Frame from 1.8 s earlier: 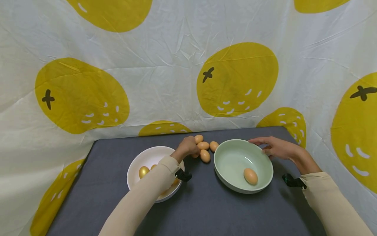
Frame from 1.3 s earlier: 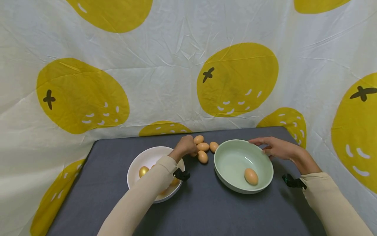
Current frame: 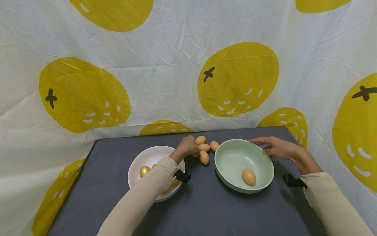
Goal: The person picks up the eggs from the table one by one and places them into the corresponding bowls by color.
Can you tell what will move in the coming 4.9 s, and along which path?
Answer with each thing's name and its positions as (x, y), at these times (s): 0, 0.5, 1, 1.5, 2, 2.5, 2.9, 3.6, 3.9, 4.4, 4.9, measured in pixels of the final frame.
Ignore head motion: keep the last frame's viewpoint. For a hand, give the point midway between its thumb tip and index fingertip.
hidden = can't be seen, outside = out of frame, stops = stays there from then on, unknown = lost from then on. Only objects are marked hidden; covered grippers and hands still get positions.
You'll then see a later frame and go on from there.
brown egg: (194, 152) (197, 153) (199, 154) (202, 152) (203, 152) (202, 151) (204, 146) (207, 143) (211, 145) (218, 149) (222, 151)
left hand: (199, 152) (201, 154) (202, 154) (206, 149) (206, 151) (206, 149) (209, 146) (211, 144) (216, 146) (224, 150) (228, 151)

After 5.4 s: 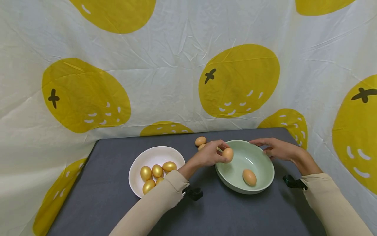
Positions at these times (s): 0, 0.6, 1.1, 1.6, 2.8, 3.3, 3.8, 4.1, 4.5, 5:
brown egg: (227, 155) (232, 158) (236, 164) (238, 168) (238, 180) stops
left hand: (234, 155) (238, 159) (241, 164) (243, 168) (223, 138) (210, 132) (205, 134) (205, 136) (204, 138) (203, 139)

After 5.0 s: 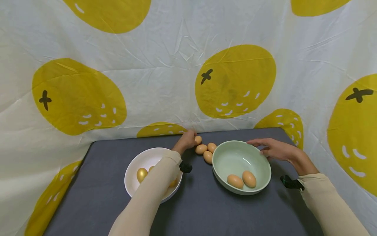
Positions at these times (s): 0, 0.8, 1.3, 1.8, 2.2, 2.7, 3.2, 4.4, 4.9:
brown egg: (197, 140) (198, 135) (198, 136) (208, 138) (220, 143) (228, 155) (232, 160) (233, 169) (231, 170)
left hand: (200, 140) (203, 135) (204, 136) (213, 138) (226, 145) (234, 156) (237, 161) (238, 169) (236, 169)

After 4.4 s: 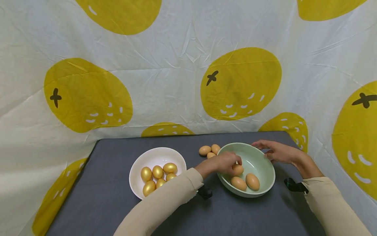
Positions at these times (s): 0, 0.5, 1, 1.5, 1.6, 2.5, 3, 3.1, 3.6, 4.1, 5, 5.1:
left hand: (241, 170) (240, 170) (240, 162) (227, 149) (223, 147) (211, 144) (211, 147) (211, 148) (208, 150) (205, 156) stops

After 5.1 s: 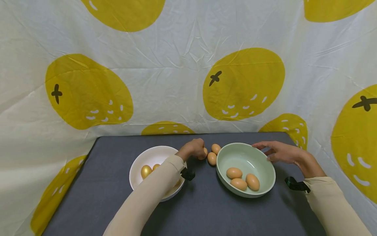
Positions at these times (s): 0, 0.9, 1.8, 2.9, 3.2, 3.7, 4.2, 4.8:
brown egg: (203, 152) (205, 146) (214, 148) (230, 156) (233, 161) (236, 169) (238, 171) (244, 169)
left hand: (205, 155) (210, 146) (219, 149) (236, 157) (239, 162) (241, 170) (240, 172) (240, 174)

